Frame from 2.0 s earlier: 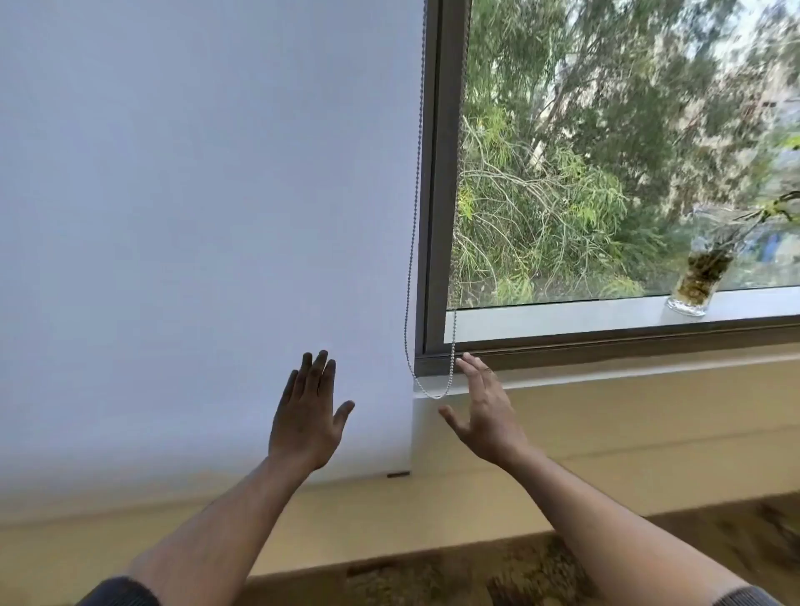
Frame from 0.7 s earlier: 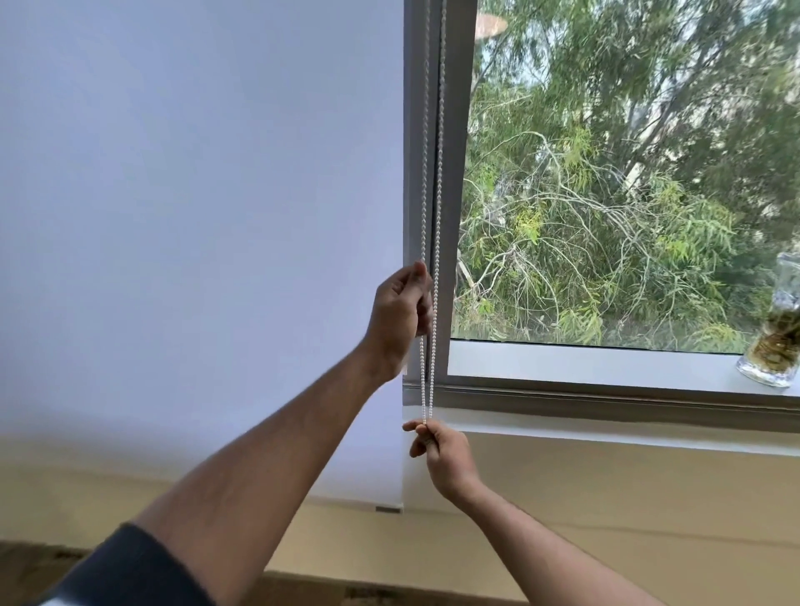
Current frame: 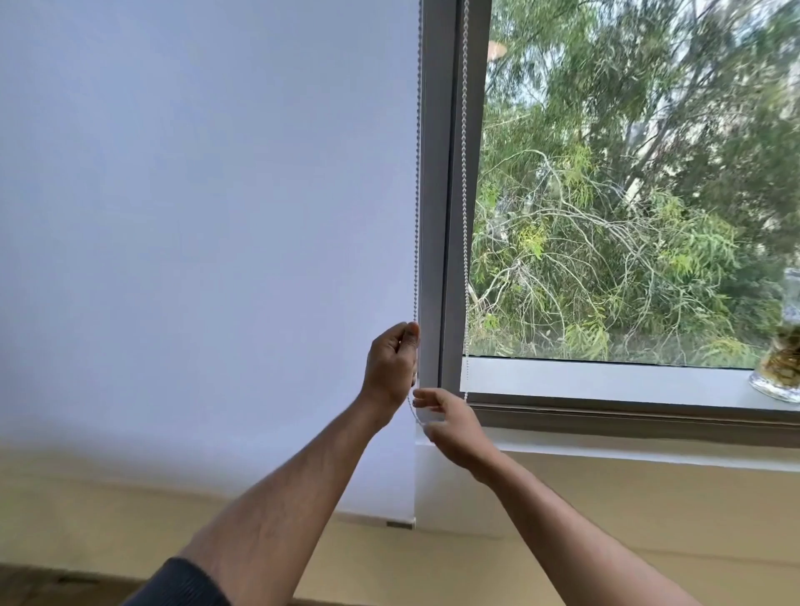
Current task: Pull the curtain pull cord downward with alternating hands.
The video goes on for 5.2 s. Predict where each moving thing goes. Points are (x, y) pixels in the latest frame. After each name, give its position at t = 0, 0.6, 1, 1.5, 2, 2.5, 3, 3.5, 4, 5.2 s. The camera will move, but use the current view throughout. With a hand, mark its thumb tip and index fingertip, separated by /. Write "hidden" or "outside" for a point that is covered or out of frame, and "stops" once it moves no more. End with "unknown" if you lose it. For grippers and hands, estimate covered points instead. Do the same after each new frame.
white beaded pull cord loop: (416, 269) (436, 260) (424, 271) (431, 258) (411, 259) (420, 249) (432, 192) (452, 224) (422, 221) (432, 207)
white roller blind: (208, 250) (223, 247) (233, 241) (227, 223) (241, 215) (227, 204) (218, 185) (220, 167) (207, 168) (197, 131)
left hand: (413, 326)/(413, 355) (434, 376)/(449, 381) (398, 375)/(415, 358) (421, 272)/(424, 319) (406, 338)/(410, 380) (412, 343)/(421, 356) (423, 189)/(438, 216) (415, 291)/(429, 330) (424, 339)/(425, 366) (427, 253)/(432, 276)
right hand: (436, 431)/(415, 398) (427, 324)/(412, 326) (427, 371)/(417, 368) (420, 388)/(416, 391) (431, 324)/(421, 313) (421, 296)/(407, 289) (435, 308)/(424, 308) (440, 328)/(420, 308) (419, 258)/(403, 254) (445, 297)/(429, 288)

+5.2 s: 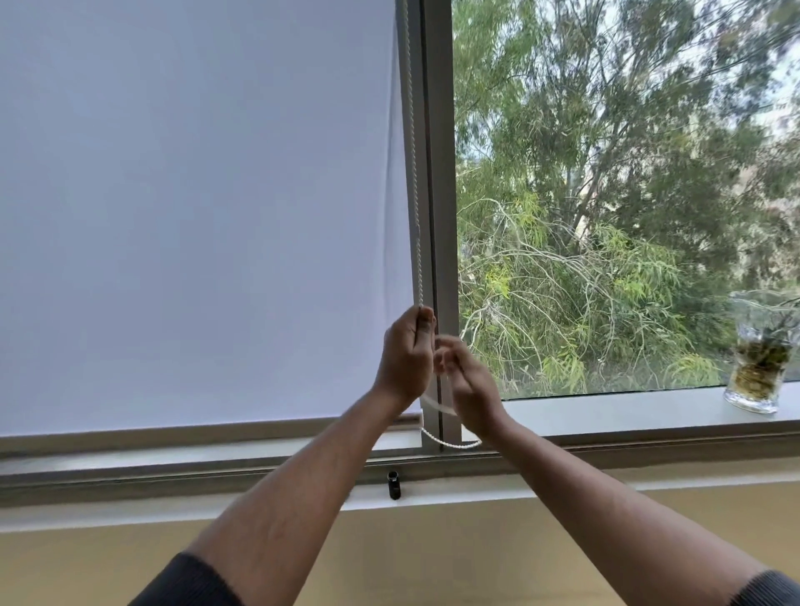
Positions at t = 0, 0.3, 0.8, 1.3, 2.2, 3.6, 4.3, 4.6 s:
white beaded pull cord loop: (420, 269) (428, 250) (437, 269) (431, 232) (414, 247) (431, 251) (409, 266) (419, 233)
white roller blind: (202, 222) (207, 205) (209, 195) (203, 177) (188, 150) (208, 113) (178, 72) (169, 49)
left hand: (424, 314)/(433, 334) (436, 366)/(441, 386) (423, 323)/(446, 350) (429, 214)/(441, 264) (429, 331)/(435, 369) (436, 323)/(447, 333) (393, 229)/(413, 235) (419, 251)/(429, 251)
right hand: (444, 353)/(428, 345) (430, 273)/(410, 269) (437, 315)/(428, 318) (435, 332)/(424, 342) (417, 264)/(407, 260) (440, 259)/(422, 250) (419, 346)/(406, 345) (426, 365)/(408, 369)

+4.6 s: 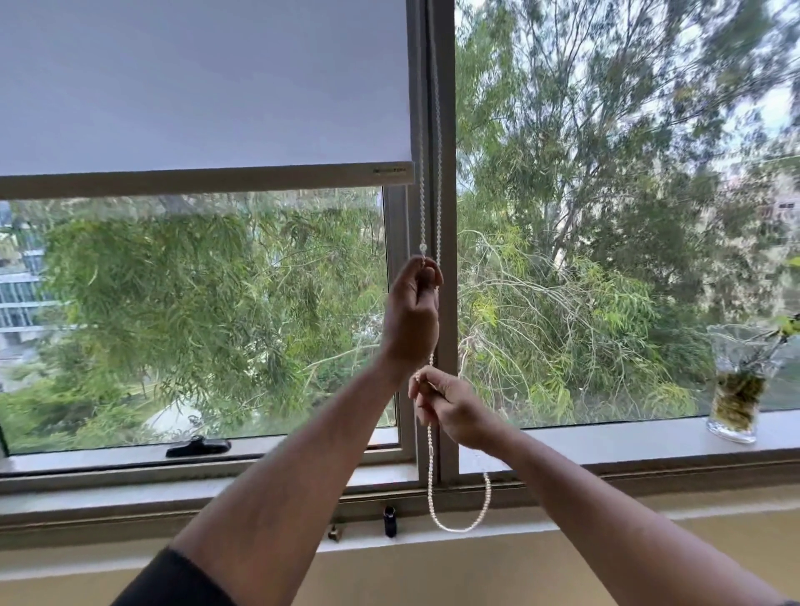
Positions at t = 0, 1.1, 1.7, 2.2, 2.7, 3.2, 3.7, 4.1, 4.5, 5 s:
white beaded pull cord loop: (428, 269) (406, 273) (417, 234) (493, 229) (515, 159) (465, 187) (439, 135) (447, 145) (429, 28) (442, 98)
white roller blind: (205, 96) (132, 4) outside outside outside outside outside outside hidden hidden
left hand: (429, 286)/(441, 287) (393, 186)/(416, 197) (416, 228)/(424, 271) (503, 255)/(515, 302) (436, 198)/(483, 235) (477, 44)/(489, 89) (439, 198)/(444, 238) (403, 162)/(419, 215) outside outside
right hand: (431, 396)/(414, 401) (400, 313)/(388, 316) (412, 353)/(401, 363) (490, 122)/(465, 106) (506, 174)/(502, 175) (474, 244)/(465, 260) (460, 35)/(431, 26) (450, 6)/outside (440, 76)/(418, 79) (461, 122)/(425, 101)

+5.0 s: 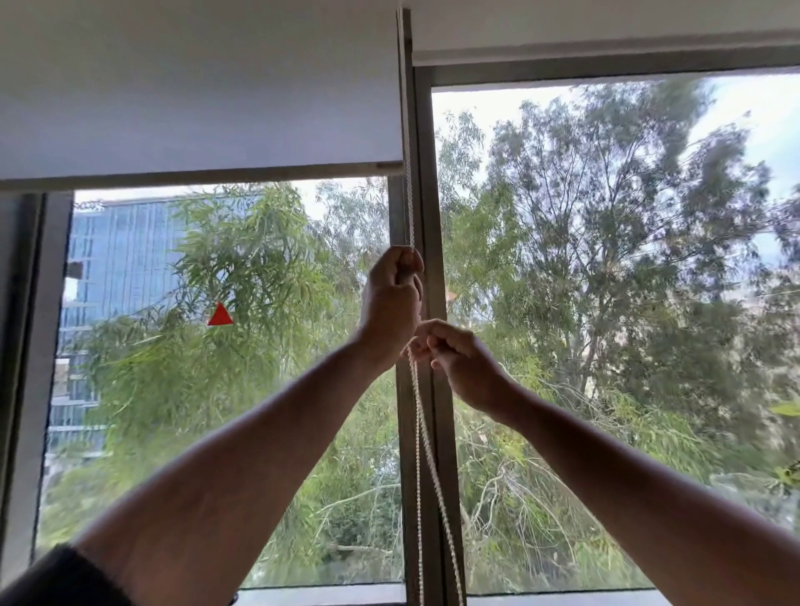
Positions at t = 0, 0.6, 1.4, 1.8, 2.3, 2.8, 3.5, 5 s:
white beaded pull cord loop: (414, 337) (413, 322) (399, 305) (419, 282) (404, 283) (417, 250) (398, 294) (435, 401)
white roller blind: (200, 91) (187, 72) (172, 27) (166, 8) outside outside outside hidden
left hand: (406, 271)/(421, 273) (404, 344)/(417, 354) (393, 239)/(409, 235) (422, 259)/(443, 264) (410, 303)/(423, 323) (410, 194)/(423, 198) (394, 263)/(411, 250) (442, 441)/(453, 463)
right hand: (430, 341)/(403, 340) (404, 272)/(381, 257) (398, 337)/(384, 350) (442, 232)/(416, 238) (413, 230)/(394, 230) (420, 246)/(403, 251) (406, 352)/(398, 369) (437, 362)/(417, 350)

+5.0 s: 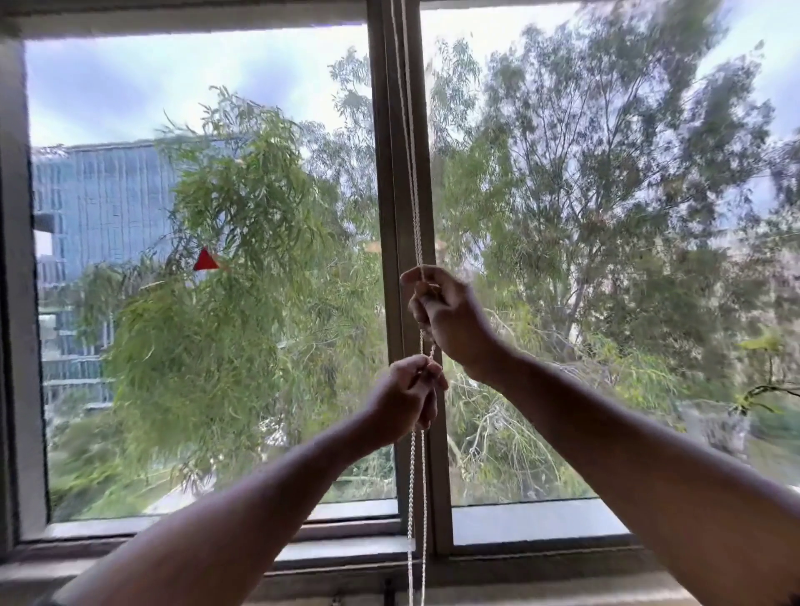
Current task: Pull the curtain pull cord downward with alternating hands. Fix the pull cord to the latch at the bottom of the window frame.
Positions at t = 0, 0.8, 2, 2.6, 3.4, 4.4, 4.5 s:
white beaded pull cord loop: (422, 331) (435, 424) (401, 448) (384, 460) (371, 463) (431, 449) (437, 449)
small black cord clip: (389, 598) (389, 598) (389, 598) (389, 598) (398, 602) outside outside
left hand: (429, 368)/(439, 387) (443, 515)/(462, 548) (391, 576)/(405, 596) (368, 568)/(383, 584) (381, 594)/(382, 586) (412, 599)/(403, 599) (413, 600)/(401, 602)
right hand: (424, 293)/(404, 281) (436, 465)/(427, 469) (403, 552)/(397, 558) outside/(398, 597) (385, 602)/(394, 598) outside outside

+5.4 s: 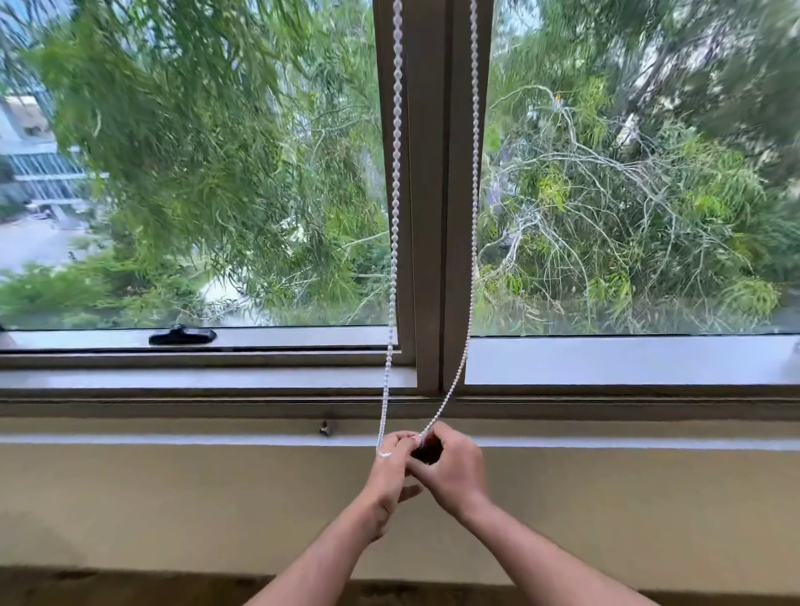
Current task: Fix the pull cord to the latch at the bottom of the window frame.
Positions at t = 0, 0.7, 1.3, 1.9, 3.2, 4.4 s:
white beaded pull cord loop: (394, 275) (475, 273) (448, 259) (420, 256) (327, 311) (346, 310)
small black cord clip: (426, 450) (425, 443) (399, 439) (382, 430) (271, 432) (257, 424)
left hand: (417, 440)/(424, 444) (409, 430)/(415, 444) (398, 417)/(412, 434) (375, 413)/(403, 406) (271, 419)/(295, 424) (273, 411)/(296, 421)
right hand: (403, 456)/(426, 456) (401, 452)/(412, 444) (417, 414)/(413, 429) (399, 418)/(402, 432) (344, 436)/(330, 434) (334, 438)/(337, 414)

